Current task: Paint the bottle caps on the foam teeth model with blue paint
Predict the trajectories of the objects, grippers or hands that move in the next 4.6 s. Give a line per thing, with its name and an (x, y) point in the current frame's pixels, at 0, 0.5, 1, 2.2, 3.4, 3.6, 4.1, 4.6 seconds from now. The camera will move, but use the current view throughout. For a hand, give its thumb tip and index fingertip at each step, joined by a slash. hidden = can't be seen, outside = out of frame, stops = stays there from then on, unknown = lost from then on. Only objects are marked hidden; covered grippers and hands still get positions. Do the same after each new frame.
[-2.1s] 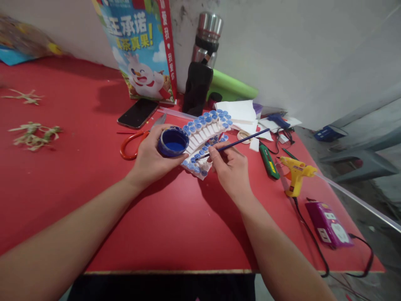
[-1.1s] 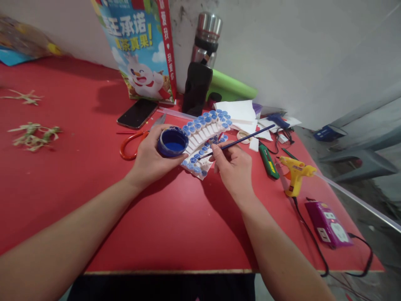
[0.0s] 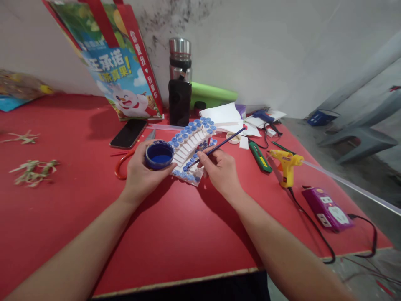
thin blue paintbrush: (217, 148) (215, 148) (215, 148) (216, 149) (224, 143) (224, 143) (236, 155) (222, 177)
foam teeth model with bottle caps: (192, 149) (192, 149) (192, 149) (192, 149) (192, 150) (193, 151) (199, 155) (194, 148)
right hand: (197, 152)/(200, 160) (197, 153)/(200, 162) (196, 154)/(198, 162) (196, 153)/(197, 160) (215, 139)/(215, 143) (215, 141)/(215, 144) (231, 153)/(230, 153) (219, 186)/(221, 190)

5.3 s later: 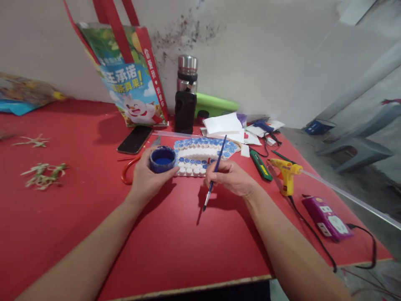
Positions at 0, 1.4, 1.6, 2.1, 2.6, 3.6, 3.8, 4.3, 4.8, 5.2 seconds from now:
small jar of blue paint: (163, 160) (185, 177) (185, 178) (184, 176) (182, 174) (162, 159) stops
thin blue paintbrush: (215, 173) (227, 161) (227, 161) (235, 153) (234, 157) (238, 155) (235, 157) (224, 159) (217, 162) (215, 162)
left hand: (179, 166)/(164, 152) (190, 186)/(190, 166) (191, 185)/(190, 166) (190, 185)/(189, 166) (189, 182)/(186, 164) (176, 164)/(163, 154) stops
right hand: (208, 176)/(209, 180) (200, 168)/(202, 174) (200, 169)/(200, 173) (211, 157)/(213, 164) (206, 163)/(209, 169) (214, 156)/(213, 160) (212, 157)/(211, 161) (206, 160)/(204, 164) (199, 163)/(198, 171) (198, 164)/(197, 172)

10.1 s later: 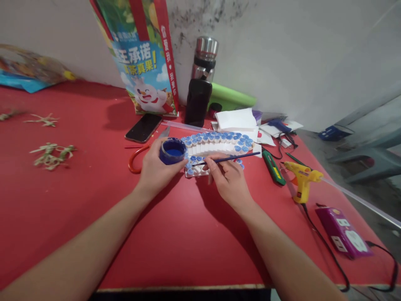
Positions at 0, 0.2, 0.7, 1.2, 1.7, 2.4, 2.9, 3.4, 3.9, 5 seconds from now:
thin blue paintbrush: (226, 159) (227, 159) (226, 158) (224, 157) (225, 158) (229, 157) (232, 155) (232, 161) (256, 160) (230, 155)
right hand: (208, 159)/(204, 166) (208, 158)/(205, 164) (208, 158)/(205, 164) (207, 157)/(204, 163) (209, 158)/(206, 163) (211, 158)/(207, 163) (212, 156)/(210, 159) (213, 157)/(210, 160) (235, 151)/(233, 154) (214, 153)/(210, 158)

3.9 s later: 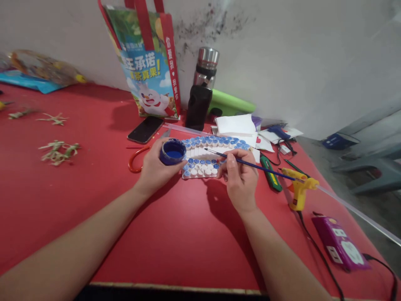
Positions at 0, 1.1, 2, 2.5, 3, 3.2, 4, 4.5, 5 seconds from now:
thin blue paintbrush: (249, 165) (226, 158) (227, 155) (227, 154) (233, 156) (229, 156) (228, 157) (223, 158) (223, 158)
right hand: (229, 155)/(228, 157) (210, 156)/(207, 161) (210, 155)/(209, 160) (209, 155)/(208, 161) (212, 157)/(211, 160) (211, 155)/(211, 160) (210, 159)/(209, 160) (206, 160)/(204, 162) (206, 161)/(204, 163)

